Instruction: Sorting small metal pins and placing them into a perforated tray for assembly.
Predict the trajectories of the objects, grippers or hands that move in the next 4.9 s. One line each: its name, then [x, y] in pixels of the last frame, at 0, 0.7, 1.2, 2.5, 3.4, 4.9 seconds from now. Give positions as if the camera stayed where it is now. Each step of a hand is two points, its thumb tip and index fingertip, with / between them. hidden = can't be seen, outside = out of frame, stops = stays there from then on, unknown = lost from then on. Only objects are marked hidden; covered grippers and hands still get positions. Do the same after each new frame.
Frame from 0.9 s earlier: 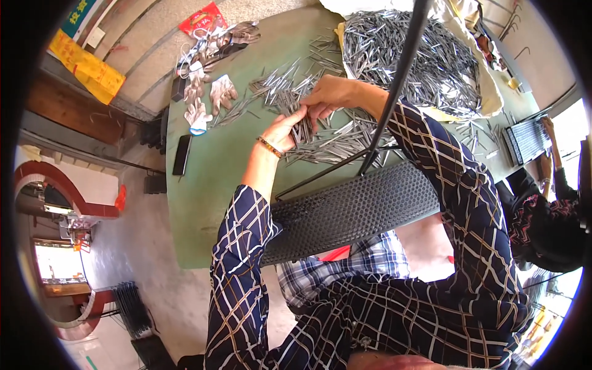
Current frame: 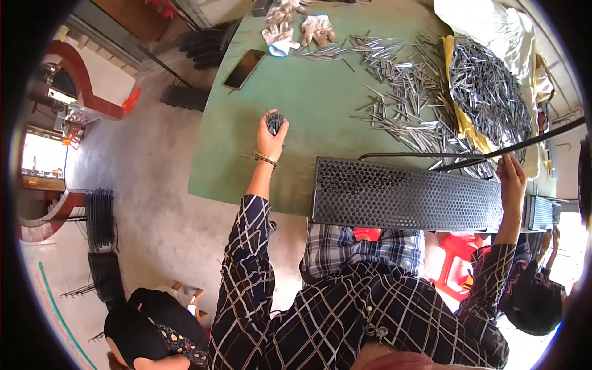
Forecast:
bundle of metal pins: [274, 122] [345, 230] [392, 260] [362, 242] [362, 241] [366, 244]
thin metal pin: hidden hidden [395, 235] [385, 217] hidden hidden
left hand: [284, 121]/[269, 110] [347, 220]/[352, 206] [404, 264]/[406, 251] [374, 237]/[375, 227] [372, 235]/[373, 229] [376, 237]/[379, 233]
right hand: [508, 158]/[503, 152] [431, 215]/[421, 205] [396, 228]/[390, 228] [397, 199]/[390, 193] [371, 191]/[372, 180] [373, 186]/[368, 178]

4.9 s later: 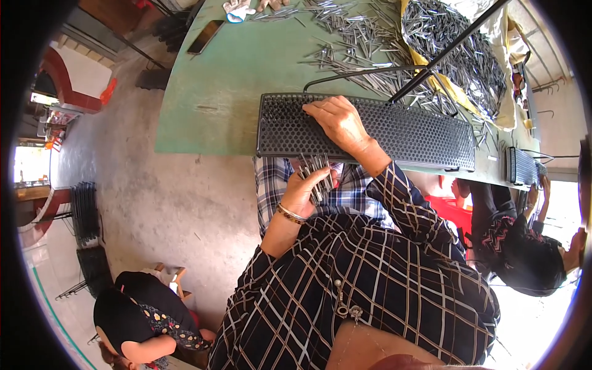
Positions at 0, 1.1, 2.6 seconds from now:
right hand: [318, 117]/[310, 107] [325, 128]/[323, 126] [322, 141]/[325, 136]

